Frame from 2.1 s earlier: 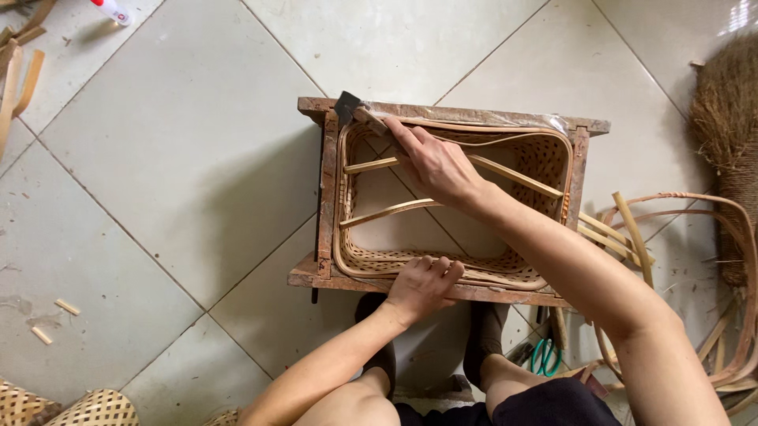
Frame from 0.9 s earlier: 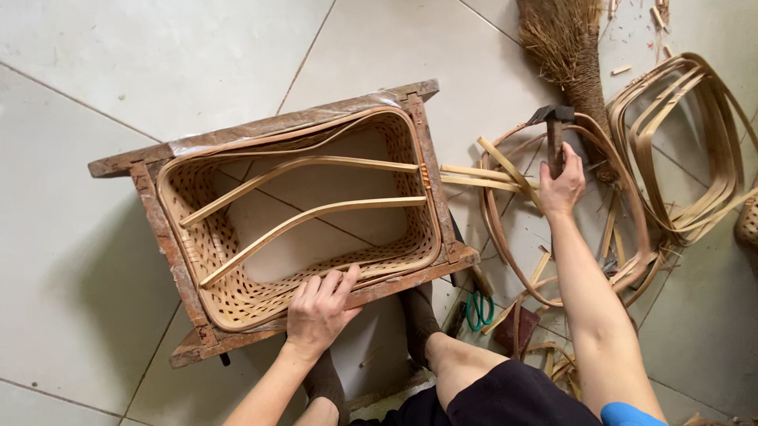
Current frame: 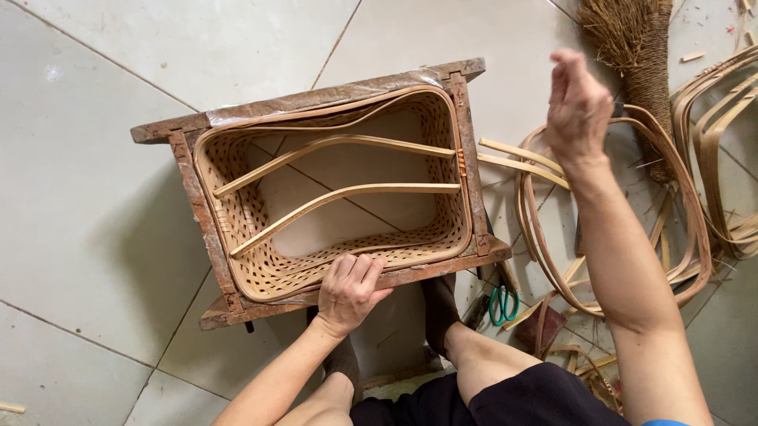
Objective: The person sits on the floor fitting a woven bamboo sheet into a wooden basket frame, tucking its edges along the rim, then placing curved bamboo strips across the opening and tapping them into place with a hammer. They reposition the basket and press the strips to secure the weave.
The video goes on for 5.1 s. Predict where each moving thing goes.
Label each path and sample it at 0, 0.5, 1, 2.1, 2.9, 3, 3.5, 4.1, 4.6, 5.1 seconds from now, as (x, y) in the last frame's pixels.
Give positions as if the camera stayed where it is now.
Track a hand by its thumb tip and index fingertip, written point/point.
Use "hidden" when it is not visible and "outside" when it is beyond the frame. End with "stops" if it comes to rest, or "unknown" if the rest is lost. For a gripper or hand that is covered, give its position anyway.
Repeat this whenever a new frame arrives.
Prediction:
short curved bamboo strip: (515, 177) (424, 186) (424, 189) (418, 193) (406, 209) stops
short curved bamboo strip: (521, 167) (521, 167) (521, 167) (521, 167) (521, 167) (550, 178) (481, 186) (379, 198) (384, 200) (388, 200)
left hand: (385, 293)/(380, 260) (388, 288)/(383, 258) (398, 238)/(377, 208) (357, 108)/(350, 103) (364, 266)/(353, 238) (363, 299)/(353, 262) (361, 297)/(352, 268) (367, 297)/(352, 274) (335, 119)/(328, 99) (332, 107)/(330, 97)
right hand: (555, 64)/(552, 60) (426, 87)/(412, 106) (409, 96)/(409, 112) (380, 115)/(388, 121) (470, 111)/(477, 109) (480, 141)/(488, 134) (521, 72)/(517, 68) (379, 105)/(370, 119) (359, 116)/(367, 114) (354, 122)/(359, 120)

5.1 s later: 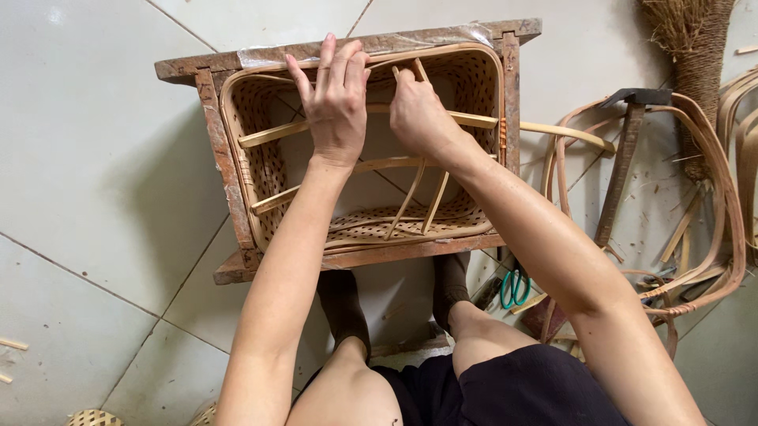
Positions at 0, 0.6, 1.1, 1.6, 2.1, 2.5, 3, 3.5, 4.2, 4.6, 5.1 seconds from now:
short curved bamboo strip: (420, 169) (410, 169) (402, 152) stops
short curved bamboo strip: (564, 131) (564, 131) (564, 131) (564, 131) (564, 131) (564, 131) (564, 131) (564, 131) (494, 162) (380, 180) (395, 193)
left hand: (364, 66)/(363, 55) (369, 59)/(365, 53) (327, 81)/(320, 58) (319, 82)/(312, 67) (306, 87)/(298, 68) (316, 117)/(310, 92) (337, 271)/(337, 239) (360, 294)/(355, 264) (325, 114)/(322, 94) (331, 103)/(328, 85) (328, 98)/(327, 82)
right hand: (388, 84)/(393, 83) (387, 87)/(386, 83) (353, 80)/(360, 36) (335, 77)/(327, 25) (324, 82)/(312, 30) (334, 111)/(316, 58) (368, 263)/(353, 241) (533, 105)/(526, 95) (532, 36)/(510, 20) (368, 96)/(361, 100) (362, 119)/(370, 116)

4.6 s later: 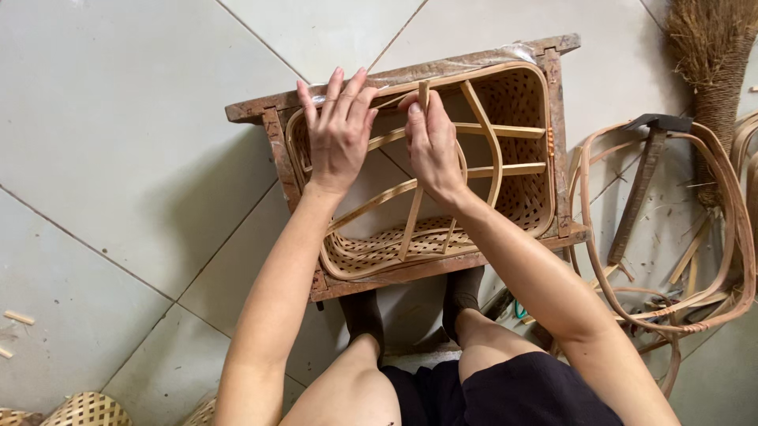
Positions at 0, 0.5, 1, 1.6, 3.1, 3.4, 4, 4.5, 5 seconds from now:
short curved bamboo strip: (419, 183) (430, 197) (424, 192) (422, 190) (418, 197) stops
left hand: (372, 108)/(373, 90) (371, 102)/(373, 87) (370, 99)/(373, 88) (373, 97)/(372, 85) (336, 103)/(336, 104) (332, 106)/(333, 105) (328, 120)/(322, 117) (331, 118)/(328, 111) (345, 107)/(342, 99)
right hand: (414, 103)/(405, 106) (403, 125)/(411, 123) (389, 123)/(396, 121) (388, 124)/(395, 117) (352, 91)/(340, 58) (352, 113)/(349, 71) (553, 172)/(583, 153) (546, 172)/(557, 172) (531, 44)/(487, 51)

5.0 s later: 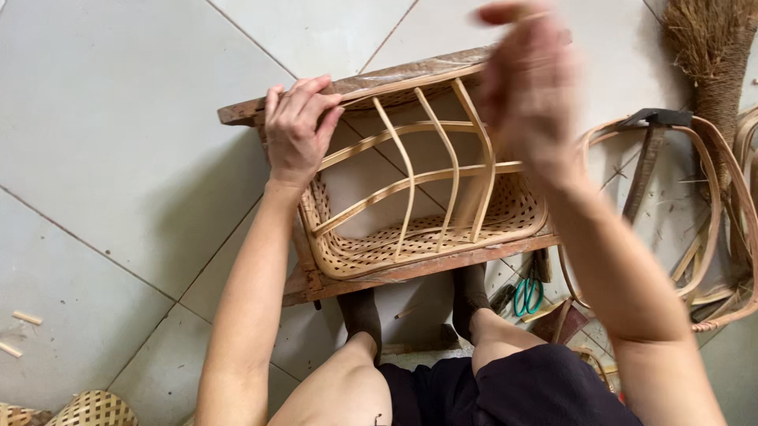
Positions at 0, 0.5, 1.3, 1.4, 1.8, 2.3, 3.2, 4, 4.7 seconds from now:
hammer with wooden handle: (646, 169) (646, 169) (646, 169) (646, 169) (646, 169) (645, 173) (375, 105) (380, 90) (356, 106)
short curved bamboo strip: (476, 189) (392, 187) (406, 204) (408, 202) (395, 221) (390, 178) stops
left hand: (340, 107)/(336, 99) (348, 104)/(345, 94) (349, 102)/(345, 94) (349, 102)/(344, 94) (339, 105)/(337, 99) (298, 220)/(273, 186) (330, 233)/(291, 185) stops
right hand: (520, 40)/(478, 48) (376, 92)/(374, 105) (373, 126)/(376, 113) (373, 128)/(376, 116) (359, 125)/(362, 106) (621, 171)/(670, 153) (408, 141)/(396, 90) (414, 133)/(393, 88) (404, 146)/(379, 109)

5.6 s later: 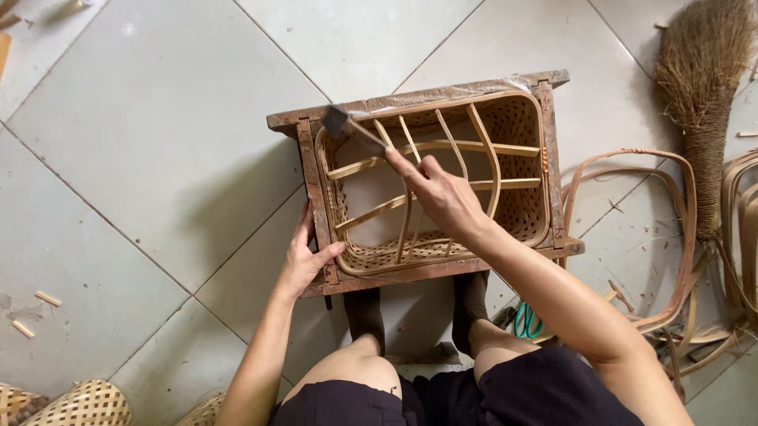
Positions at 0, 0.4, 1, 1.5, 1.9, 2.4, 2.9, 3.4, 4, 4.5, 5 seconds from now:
hammer with wooden handle: (374, 144) (451, 129) (568, 127) (584, 201) (573, 289) (502, 299) (453, 281) (418, 294) (387, 287) (371, 255) (419, 146)
left hand: (344, 247)/(312, 203) (343, 246)/(310, 201) (340, 251)/(310, 203) (336, 254)/(309, 207) (334, 263)/(314, 232) (337, 260)/(312, 229) (343, 254)/(315, 219) (315, 231)/(317, 215) (300, 228)/(319, 218) (315, 230)/(325, 220) (336, 238)/(315, 215)
right hand: (414, 178)/(394, 144) (479, 179)/(465, 138) (565, 175)/(578, 133) (581, 236)/(595, 204) (570, 317)/(580, 294) (529, 320)/(520, 300) (501, 303)/(471, 282) (471, 300)/(434, 293) (440, 284)/(400, 282) (434, 257)/(394, 252) (465, 184)/(454, 143)

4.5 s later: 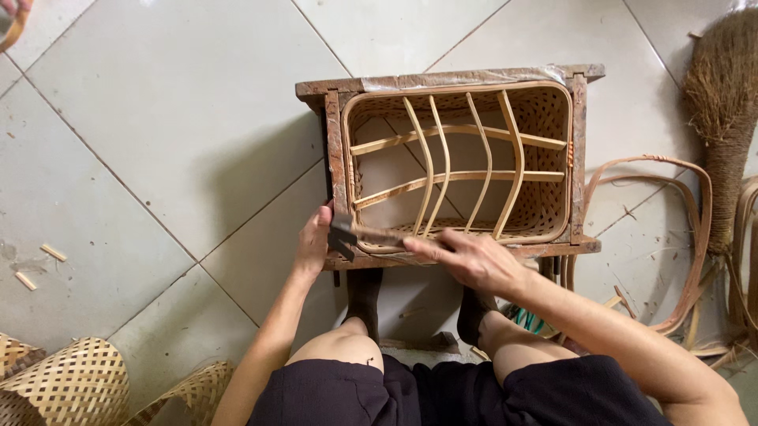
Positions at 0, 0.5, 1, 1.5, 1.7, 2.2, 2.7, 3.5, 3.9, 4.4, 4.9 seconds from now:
hammer with wooden handle: (388, 239) (459, 127) (658, 111) (618, 149) (618, 149) (618, 149) (618, 149) (668, 185) (606, 209) (496, 226) (447, 233)
wooden frame with woven bamboo basket: (457, 167) (457, 167) (457, 167) (452, 183) (445, 192) (439, 173) (438, 164) (461, 109) (466, 109) (464, 110) (443, 117)
short curved bamboo strip: (519, 160) (519, 160) (519, 160) (519, 160) (525, 177) (502, 174) (483, 171) (476, 167) stops
short curved bamboo strip: (489, 160) (489, 160) (489, 160) (489, 160) (490, 180) (474, 173) (460, 168) (449, 171) stops
short curved bamboo strip: (447, 163) (447, 163) (447, 163) (447, 163) (448, 186) (438, 178) (429, 171) (420, 173) stops
short curved bamboo strip: (429, 166) (429, 166) (429, 166) (429, 166) (431, 188) (423, 177) (416, 168) (407, 172) stops
left hand: (329, 211)/(338, 202) (349, 221)/(329, 196) (323, 181)/(307, 162) (315, 203)/(314, 175) (316, 198)/(314, 177) (254, 167)/(255, 163) (305, 196)/(297, 178) (332, 157)/(301, 136) (330, 159)/(297, 139) (329, 159)/(296, 139) (334, 155)/(300, 135)
right hand: (447, 248)/(409, 239) (491, 175)/(486, 132) (626, 154)/(654, 135) (568, 179)/(572, 165) (545, 193)/(546, 173) (612, 190)/(628, 163) (550, 192)/(560, 177) (675, 147)/(683, 149) (692, 256)/(658, 247) (480, 247)/(487, 246) (424, 245)/(426, 242)

